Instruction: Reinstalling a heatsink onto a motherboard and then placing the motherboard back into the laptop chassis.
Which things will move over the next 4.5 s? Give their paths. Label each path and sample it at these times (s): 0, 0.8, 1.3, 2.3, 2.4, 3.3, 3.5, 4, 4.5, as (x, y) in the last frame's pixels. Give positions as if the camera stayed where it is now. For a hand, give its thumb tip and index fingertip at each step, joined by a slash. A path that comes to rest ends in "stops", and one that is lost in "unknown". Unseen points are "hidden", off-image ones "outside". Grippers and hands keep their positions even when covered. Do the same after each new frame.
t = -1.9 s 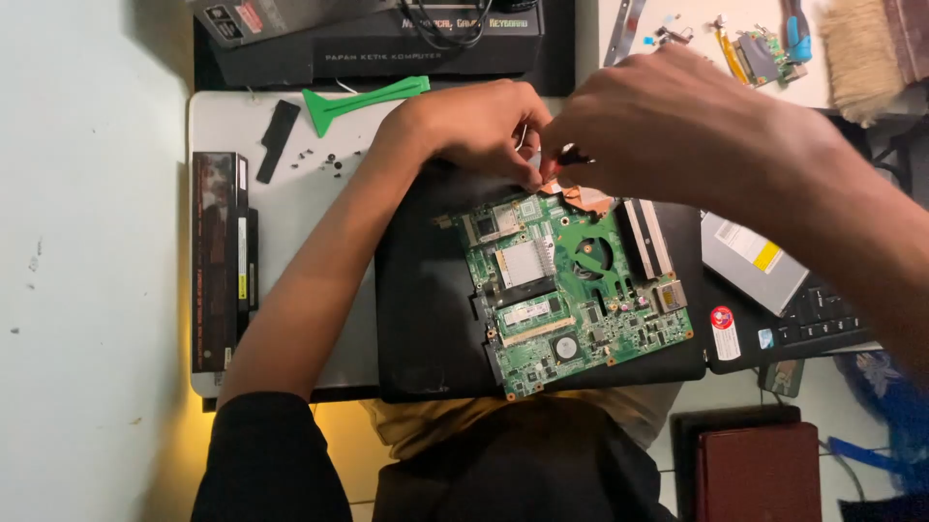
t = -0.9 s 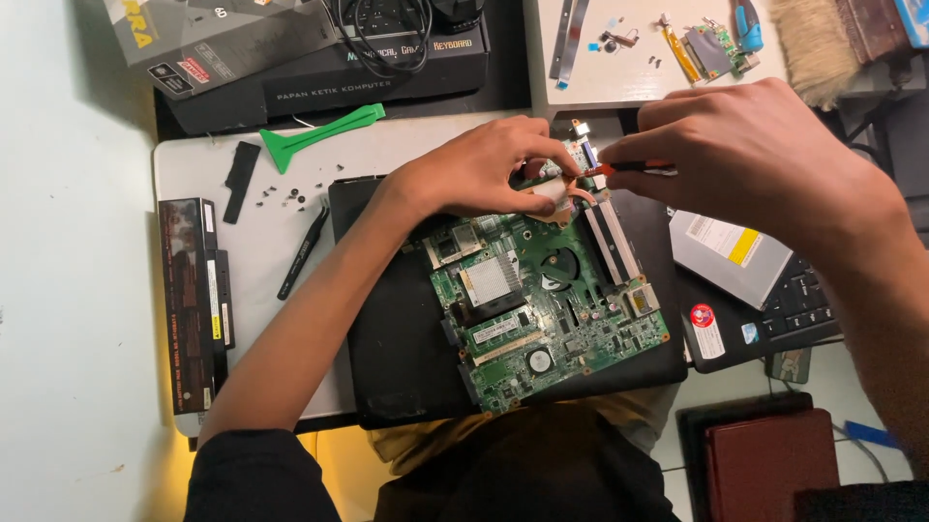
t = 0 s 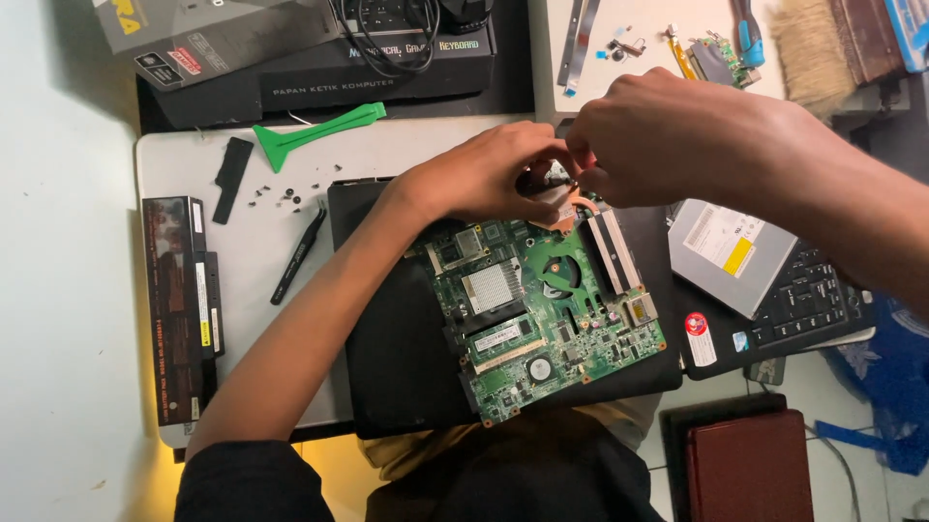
orange and black screwdriver: (579, 181) (594, 178) (592, 171) (609, 162) (612, 164) (609, 163) (615, 161) (603, 164) (615, 169)
left hand: (564, 217)/(570, 173) (559, 214)/(568, 189) stops
right hand: (587, 161)/(601, 177) (600, 196)/(610, 148) (597, 158)/(622, 175) (607, 177)/(640, 169) (598, 182)/(643, 161) (595, 167)/(645, 163) (623, 166)/(611, 153) (599, 178)/(622, 150) (626, 181)/(634, 160)

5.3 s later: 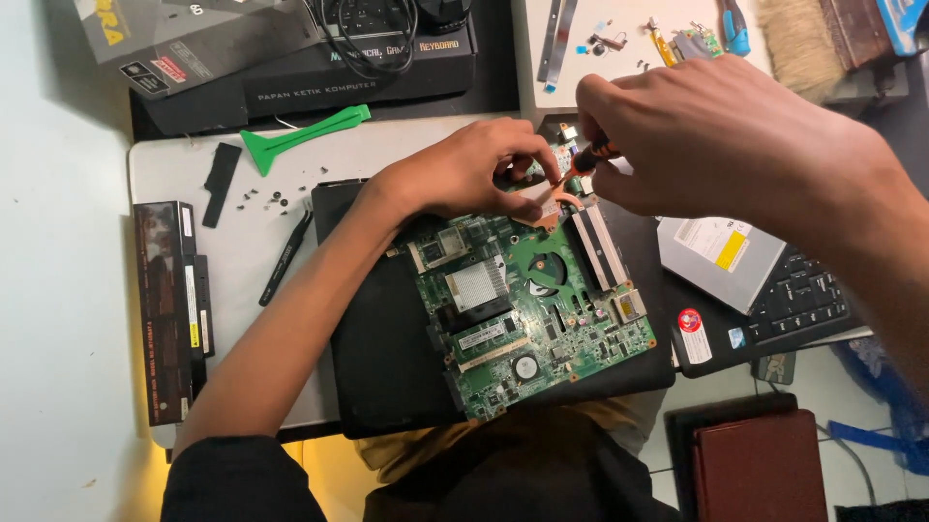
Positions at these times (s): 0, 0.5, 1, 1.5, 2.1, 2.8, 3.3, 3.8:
orange and black screwdriver: (598, 154) (586, 155) (587, 155) (586, 162) (571, 170) (638, 155) (571, 187) (519, 194)
left hand: (540, 216)/(554, 191) (550, 215)/(556, 188) (546, 219)/(564, 186) (544, 215)/(561, 188) (545, 220)/(557, 190) (540, 208)/(559, 189) (487, 207)/(495, 203) (478, 206)/(485, 203)
right hand: (605, 170)/(624, 140) (585, 145)/(594, 138) (602, 158)/(592, 156) (579, 169)/(588, 160) (567, 160)/(590, 161) (610, 180)/(608, 158) (556, 205)/(552, 184) (534, 207)/(504, 198)

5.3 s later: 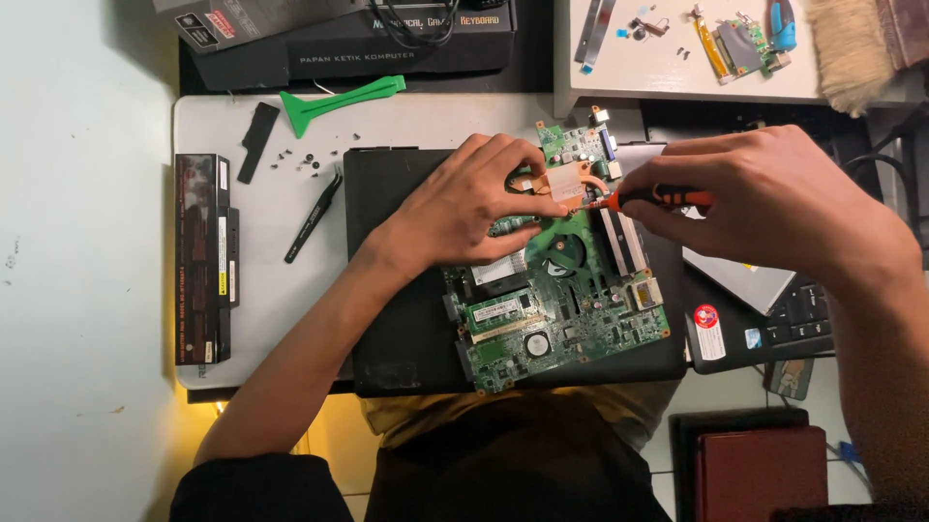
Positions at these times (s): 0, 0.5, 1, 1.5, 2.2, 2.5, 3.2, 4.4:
orange and black screwdriver: (653, 197) (593, 203) (606, 193) (619, 183) (668, 92) (679, 113) (627, 197) (581, 189)
left hand: (536, 236)/(562, 213) (534, 234)/(563, 212) (525, 236)/(562, 212) (533, 201)/(533, 193) (555, 199)/(549, 178) (568, 197)/(568, 187) (566, 214)/(560, 163) (577, 210)/(600, 183)
right hand: (632, 205)/(623, 198) (630, 220)/(624, 224) (606, 216)/(582, 204) (602, 209)/(603, 198) (679, 104)/(655, 79) (688, 118)/(670, 99) (597, 230)/(608, 162) (566, 233)/(611, 163)

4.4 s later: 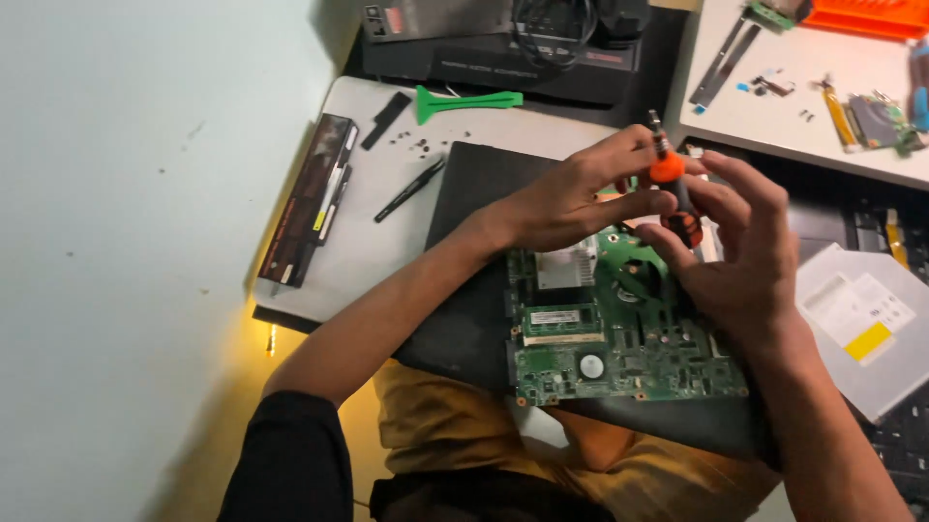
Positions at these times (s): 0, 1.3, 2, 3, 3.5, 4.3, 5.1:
orange and black screwdriver: (674, 187) (621, 175) (618, 182) (563, 103) (564, 101) (578, 149) (580, 157)
blue-handled paintbrush: hidden hidden (831, 219) (686, 124) (659, 258) (887, 244) outside
left hand: (667, 194)/(696, 182) (631, 198)/(604, 185) (611, 198)/(607, 187) (588, 136)/(571, 132) (592, 133)/(574, 130) (616, 185)/(579, 176) (609, 179)/(571, 180)

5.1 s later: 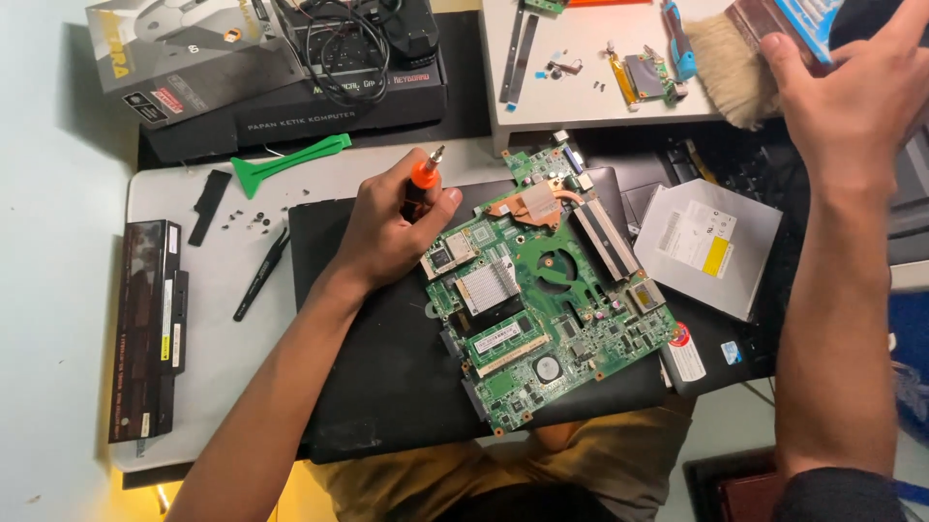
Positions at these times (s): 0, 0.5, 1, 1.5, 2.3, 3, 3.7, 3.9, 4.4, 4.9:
orange and black screwdriver: (421, 181) (387, 204) (308, 138) (330, 169) (352, 150) (352, 165) (353, 159) (356, 157) (385, 163) (381, 164)
green motherboard with copper heatsink: (543, 300) (543, 300) (543, 300) (543, 300) (565, 298) (665, 313) (764, 272) (760, 258) (755, 253) (788, 229)
left hand: (456, 192)/(422, 206) (413, 177)/(386, 206) (333, 121)/(303, 170) (357, 148)/(332, 184) (374, 133)/(352, 170) (378, 150)/(353, 181) (377, 151)/(353, 179) (378, 152)/(354, 174) (403, 165)/(377, 175) (403, 163)/(372, 185)
right hand: (776, 38)/(878, 20) (747, 73)/(832, 40) (601, 163)/(612, 161) (571, 203)/(610, 203) (609, 232)/(665, 244) (749, 274)/(760, 280) (852, 312)/(850, 335) (844, 296)/(841, 303) (835, 308)/(844, 289) (865, 272)/(860, 299)

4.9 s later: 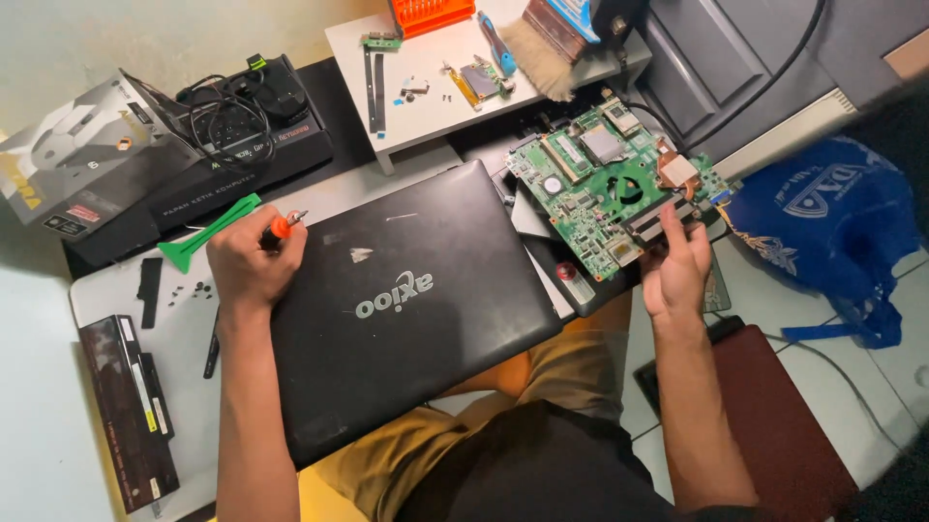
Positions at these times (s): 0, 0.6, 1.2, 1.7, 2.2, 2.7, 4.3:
orange and black screwdriver: (277, 229) (256, 241) (222, 397) outside stops
black Axioo laptop: (399, 299) (399, 299) (400, 298) (402, 293) (399, 285) (400, 281) (398, 248)
left hand: (297, 221)/(275, 249) (271, 225)/(249, 267) (239, 395)/(230, 387) (334, 448)/(247, 377) (362, 439)/(236, 384) (355, 445)/(212, 389) (382, 429)/(376, 412)
right hand: (667, 206)/(672, 226) (653, 271)/(653, 256) (414, 427)/(380, 366) (413, 415)/(384, 371) (407, 412)/(381, 377) (418, 389)/(386, 377) (402, 355)/(373, 384)

